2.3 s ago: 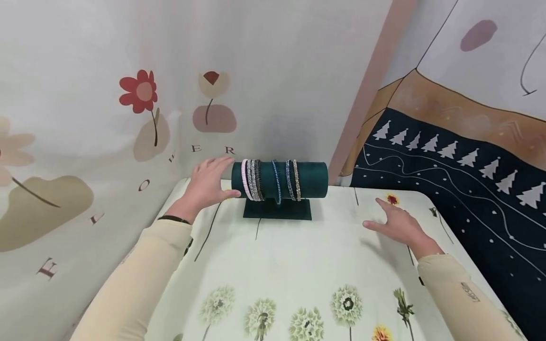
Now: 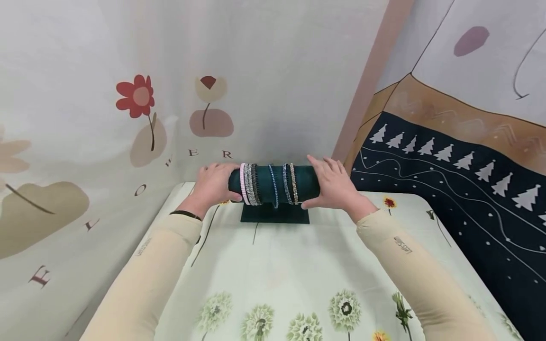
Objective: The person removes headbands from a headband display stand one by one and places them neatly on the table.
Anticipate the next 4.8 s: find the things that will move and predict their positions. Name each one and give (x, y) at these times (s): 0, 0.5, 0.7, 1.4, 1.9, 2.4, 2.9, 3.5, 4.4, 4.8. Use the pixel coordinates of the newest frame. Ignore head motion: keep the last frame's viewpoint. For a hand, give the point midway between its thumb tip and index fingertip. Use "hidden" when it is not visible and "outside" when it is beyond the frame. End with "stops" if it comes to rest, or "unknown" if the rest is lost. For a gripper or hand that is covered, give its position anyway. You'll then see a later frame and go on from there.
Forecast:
right hand: (298, 181) (284, 184) unknown

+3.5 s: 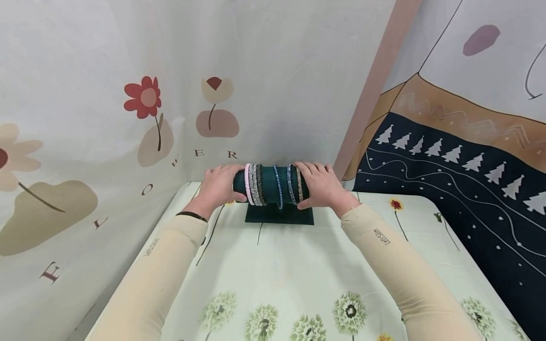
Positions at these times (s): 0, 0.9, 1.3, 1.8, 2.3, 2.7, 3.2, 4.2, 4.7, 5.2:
gold rhinestone headband: (299, 184) (300, 184) (301, 184) (301, 184) (303, 184) (304, 184) (306, 184) (311, 183) stops

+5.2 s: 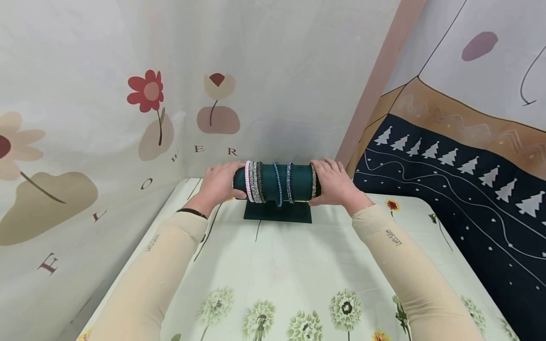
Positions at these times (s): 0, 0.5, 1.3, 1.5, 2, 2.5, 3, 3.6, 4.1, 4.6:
gold rhinestone headband: (314, 181) (316, 181) (319, 181) (320, 181) (323, 181) (325, 181) (326, 181) (328, 179) (332, 180) (336, 181)

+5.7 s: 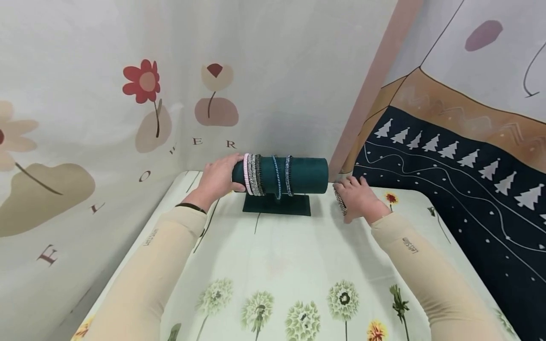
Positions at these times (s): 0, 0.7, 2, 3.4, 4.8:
gold rhinestone headband: (340, 201) (321, 212) (324, 215) stops
right hand: (332, 203) (314, 211) (315, 201) (322, 193) (329, 189)

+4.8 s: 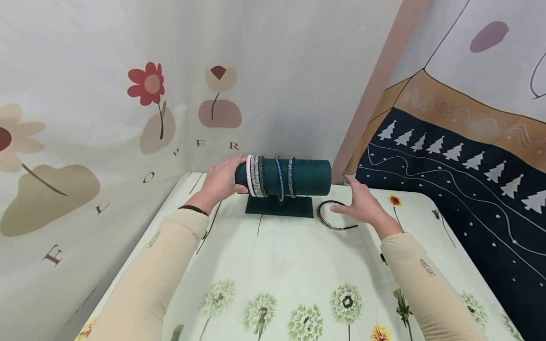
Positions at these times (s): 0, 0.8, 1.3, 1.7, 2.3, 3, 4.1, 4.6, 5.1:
right hand: (331, 191) (332, 191) (330, 191) (326, 191) (323, 192) (322, 195) (321, 198) (317, 200) (313, 197)

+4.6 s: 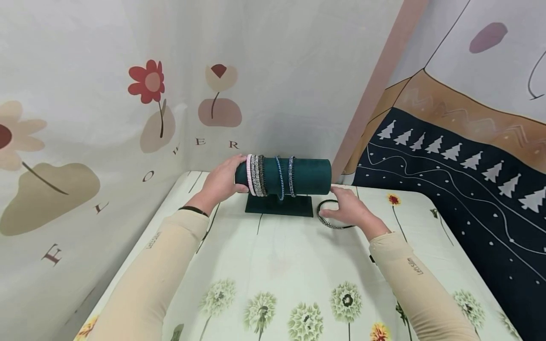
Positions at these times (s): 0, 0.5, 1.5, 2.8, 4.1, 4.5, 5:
blue rhinestone headband: (291, 176) (291, 176) (291, 176) (292, 175) (331, 175) (348, 186) (360, 198)
right hand: (317, 199) (313, 196) (294, 181) (279, 174) (319, 175) (337, 185) (352, 197)

